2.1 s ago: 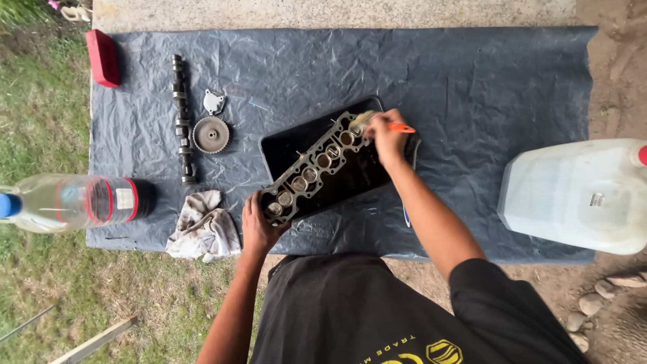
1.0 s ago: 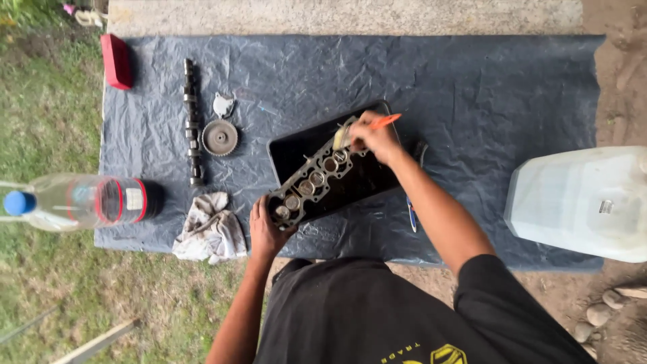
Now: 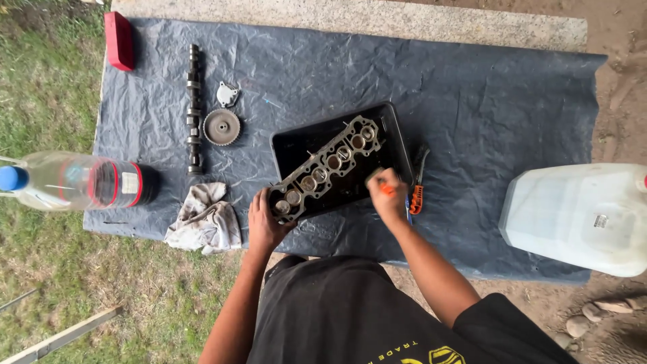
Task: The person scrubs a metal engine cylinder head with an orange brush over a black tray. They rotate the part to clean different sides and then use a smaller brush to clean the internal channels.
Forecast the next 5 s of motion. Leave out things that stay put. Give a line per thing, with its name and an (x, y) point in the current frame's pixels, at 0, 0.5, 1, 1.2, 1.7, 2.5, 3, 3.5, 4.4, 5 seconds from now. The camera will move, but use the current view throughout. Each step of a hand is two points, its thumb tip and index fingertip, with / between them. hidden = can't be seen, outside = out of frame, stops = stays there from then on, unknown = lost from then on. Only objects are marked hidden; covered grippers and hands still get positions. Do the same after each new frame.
orange-handled paintbrush: (383, 186) (358, 184) (384, 172) (361, 190) (379, 181) (358, 164) (308, 206) (324, 185) (330, 186) (339, 190)
right hand: (375, 178)/(376, 180) (348, 192)/(346, 186) (372, 168)/(372, 165) (347, 186)/(349, 188) (370, 171)/(371, 170) (350, 156)/(352, 158) (295, 204)/(298, 209) (314, 181)/(316, 183) (320, 182)/(322, 185) (326, 187)/(327, 189)

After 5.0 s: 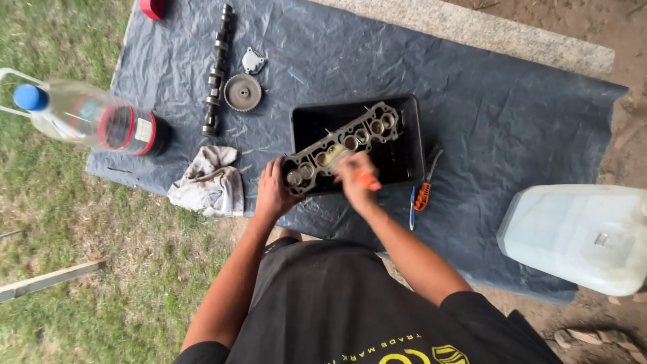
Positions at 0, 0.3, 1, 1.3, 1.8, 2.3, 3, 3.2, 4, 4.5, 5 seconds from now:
orange-handled paintbrush: (354, 169) (349, 173) (330, 177) (334, 173) (320, 184) (325, 189) (339, 184) (361, 167) (405, 124) (397, 137) (416, 137)
right hand: (342, 163)/(343, 165) (338, 167)/(338, 172) (314, 178)/(318, 178) (318, 172)/(322, 173) (308, 185)/(313, 188) (310, 189)/(315, 191) (330, 179)/(331, 180) (351, 161)/(352, 163) (400, 119)/(400, 119) (390, 130)/(389, 132) (409, 131)/(409, 132)

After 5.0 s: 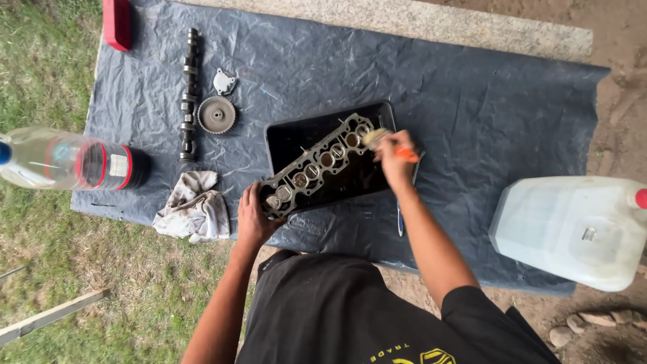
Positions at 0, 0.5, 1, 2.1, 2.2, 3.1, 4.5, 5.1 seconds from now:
metal engine cylinder head: (317, 166) (317, 164) (315, 163) (313, 155) (312, 155) (317, 166) (311, 176) (308, 178)
orange-handled paintbrush: (390, 147) (368, 141) (358, 136) (385, 178) (374, 177) (392, 171) (388, 164) (342, 165)
left hand: (285, 224)/(259, 183) (286, 220)/(260, 181) (286, 220)/(259, 180) (281, 206)/(255, 173) (282, 203)/(256, 170) (266, 207)/(267, 180) (286, 225)/(258, 181) (275, 224)/(255, 180)
right hand: (383, 142)/(382, 142) (357, 135)/(357, 134) (341, 135)/(344, 135) (375, 177)/(378, 169) (364, 180)/(366, 167) (382, 167)/(387, 159) (381, 167)/(374, 154) (327, 163)/(331, 155)

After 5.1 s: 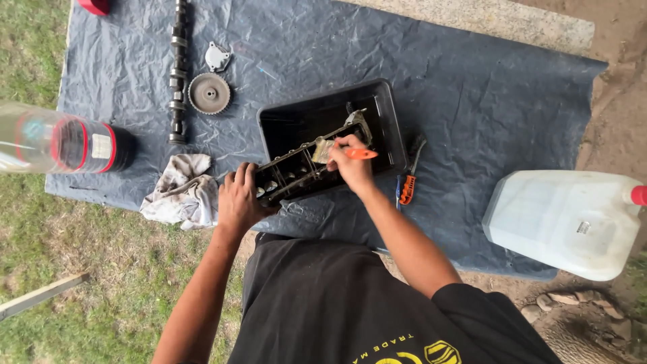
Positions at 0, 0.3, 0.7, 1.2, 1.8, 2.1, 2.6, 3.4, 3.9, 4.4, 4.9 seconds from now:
metal engine cylinder head: (309, 166) (306, 165) (315, 161) (316, 153) (321, 152) (323, 149) (321, 151) (322, 149) (320, 143) (322, 145) (323, 148)
orange-handled paintbrush: (345, 153) (357, 139) (356, 128) (359, 130) (346, 141) (326, 155) (325, 149) (346, 157) (351, 158) (373, 133) (378, 134)
left hand: (275, 212)/(254, 166) (278, 212)/(253, 166) (278, 207)/(259, 160) (288, 205)/(261, 158) (293, 203)/(267, 155) (293, 204)/(269, 156) (295, 203)/(265, 156) (297, 203)/(268, 159) (296, 199)/(264, 153) (296, 201)/(266, 155) (296, 201)/(268, 158)
right hand: (329, 150)/(333, 142) (347, 138)/(348, 130) (345, 129)/(347, 124) (350, 126)/(352, 121) (338, 136)/(341, 135) (316, 149)/(319, 148) (314, 145)/(316, 143) (333, 161)/(332, 152) (346, 163)/(347, 152) (356, 136)/(359, 129) (373, 129)/(372, 125)

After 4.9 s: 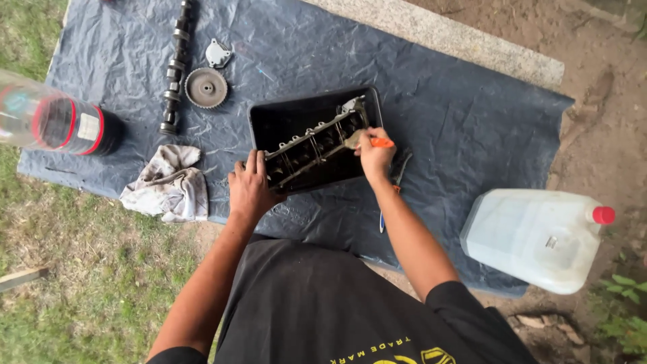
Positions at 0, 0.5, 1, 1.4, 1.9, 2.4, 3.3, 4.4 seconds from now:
orange-handled paintbrush: (369, 142) (348, 156) (342, 159) (373, 160) (368, 153) (320, 168) (304, 166) (311, 155)
right hand: (364, 136)/(364, 132) (336, 150)/(335, 149) (333, 151)/(333, 148) (367, 153)/(372, 149) (363, 150)/(369, 141) (307, 165)/(310, 159) (292, 166)/(298, 168) (302, 163)/(303, 158)

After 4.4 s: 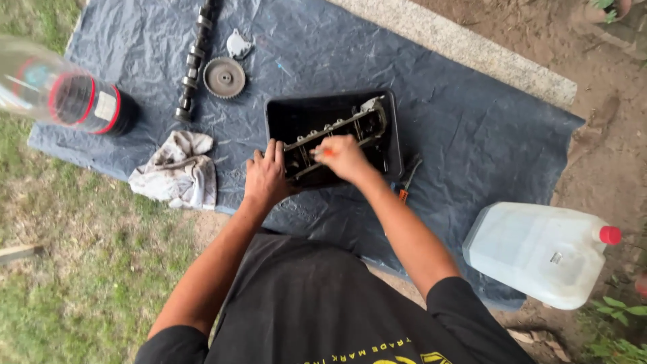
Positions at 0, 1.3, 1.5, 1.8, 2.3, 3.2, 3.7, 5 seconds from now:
orange-handled paintbrush: (326, 153) (359, 127) (361, 129) (387, 128) (391, 130) (355, 145) (354, 133) (387, 150)
right hand: (316, 160)/(318, 155) (349, 125)/(350, 122) (352, 133)/(360, 129) (385, 124)/(383, 125) (384, 126)/(385, 124) (351, 140)/(352, 141) (349, 135)/(347, 131) (380, 149)/(386, 149)

